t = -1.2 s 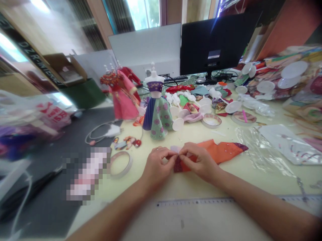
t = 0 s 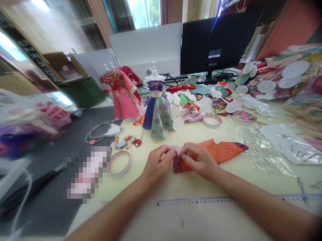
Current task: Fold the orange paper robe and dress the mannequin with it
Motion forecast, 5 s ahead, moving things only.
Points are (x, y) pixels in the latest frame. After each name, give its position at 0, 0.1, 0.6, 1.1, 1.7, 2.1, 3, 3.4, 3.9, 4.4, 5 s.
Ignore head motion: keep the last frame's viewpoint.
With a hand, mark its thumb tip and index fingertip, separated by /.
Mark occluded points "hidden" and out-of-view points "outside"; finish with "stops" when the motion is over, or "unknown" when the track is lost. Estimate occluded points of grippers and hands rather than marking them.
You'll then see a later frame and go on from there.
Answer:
left hand: (174, 151)/(177, 156) (175, 151)/(178, 152) (176, 156)/(179, 161) (176, 157)/(178, 161) (178, 157)/(180, 161) (179, 158)/(179, 160) (178, 157)/(179, 160) (179, 158)/(179, 162) (179, 159)/(180, 163) (179, 160)/(180, 164) (178, 157)/(179, 158)

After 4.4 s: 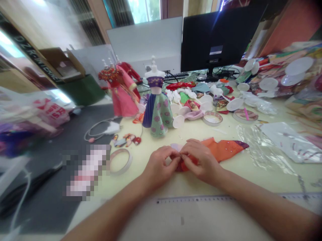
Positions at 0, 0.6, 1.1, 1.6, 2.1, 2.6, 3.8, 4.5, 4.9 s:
orange paper robe with purple cuffs: (213, 149) (214, 150) (214, 150) (214, 150) (213, 150) (213, 150) (211, 154) (207, 153) (202, 157)
left hand: (179, 158)/(180, 162) (178, 155)/(179, 156) (178, 154)/(177, 155) (178, 153)/(176, 155) (180, 154)/(179, 156) (179, 153)/(180, 157) (175, 155)/(174, 156) stops
right hand: (185, 155)/(183, 161) (186, 152)/(183, 156) (186, 150)/(184, 154) (186, 150)/(184, 154) (185, 152)/(183, 155) (185, 152)/(183, 156) (191, 143)/(190, 148) (217, 116)/(212, 117) (192, 137)/(185, 136)

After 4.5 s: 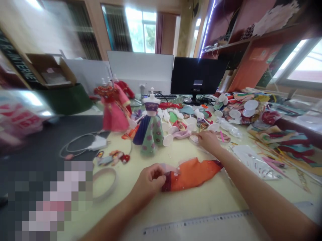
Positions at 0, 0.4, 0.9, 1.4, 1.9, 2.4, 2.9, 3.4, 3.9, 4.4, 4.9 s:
orange paper robe with purple cuffs: (194, 173) (190, 177) (198, 172) (195, 175) (192, 182) (200, 177) (200, 176) (199, 175) (201, 174) (197, 175) (197, 176)
left hand: (166, 178)/(164, 179) (167, 178)/(165, 179) (167, 177)/(169, 179) (164, 182)/(164, 186) (170, 185)/(172, 189) (173, 188)/(175, 192) (170, 184)/(172, 188) (170, 182)/(173, 188) (171, 182)/(173, 187) (172, 185)/(169, 193) (172, 182)/(168, 191)
right hand: (201, 137)/(196, 138) (181, 157)/(175, 155) (177, 173)/(172, 173) (169, 164)/(168, 167) (174, 164)/(173, 162) (176, 170)/(172, 164) (177, 174)/(173, 171) (176, 172)/(173, 171) (177, 169)/(178, 174) (177, 177)/(174, 180) (179, 175)/(175, 177)

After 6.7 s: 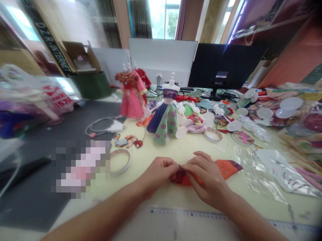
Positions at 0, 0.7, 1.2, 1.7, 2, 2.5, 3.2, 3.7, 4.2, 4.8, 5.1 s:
orange paper robe with purple cuffs: (211, 171) (212, 171) (212, 171) (212, 171) (212, 171) (203, 171) (202, 171) stops
left hand: (180, 167)/(178, 176) (183, 169)/(179, 176) (184, 170)/(180, 175) (184, 174)/(183, 175) (186, 176)/(185, 178) (183, 166)/(182, 169) (186, 167)/(185, 172) (186, 170)/(186, 170) (186, 168)/(185, 170) stops
right hand: (191, 171)/(182, 170) (190, 171)/(184, 171) (190, 171)/(185, 172) (191, 168)/(188, 172) (190, 167)/(188, 173) (193, 165)/(190, 169) (189, 167)/(191, 173) (188, 167)/(190, 172) (187, 169)/(189, 174) stops

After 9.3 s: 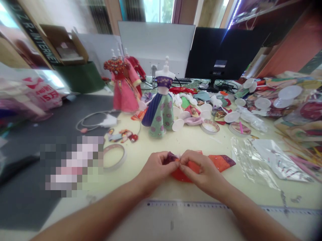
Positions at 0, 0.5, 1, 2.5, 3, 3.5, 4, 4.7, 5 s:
left hand: (181, 163)/(180, 165) (182, 163)/(180, 166) (181, 161)/(180, 164) (180, 159)/(179, 162) (179, 158)/(179, 161) (178, 157)/(178, 160) (173, 157)/(174, 154) (178, 164)/(182, 166) (178, 164)/(179, 165)

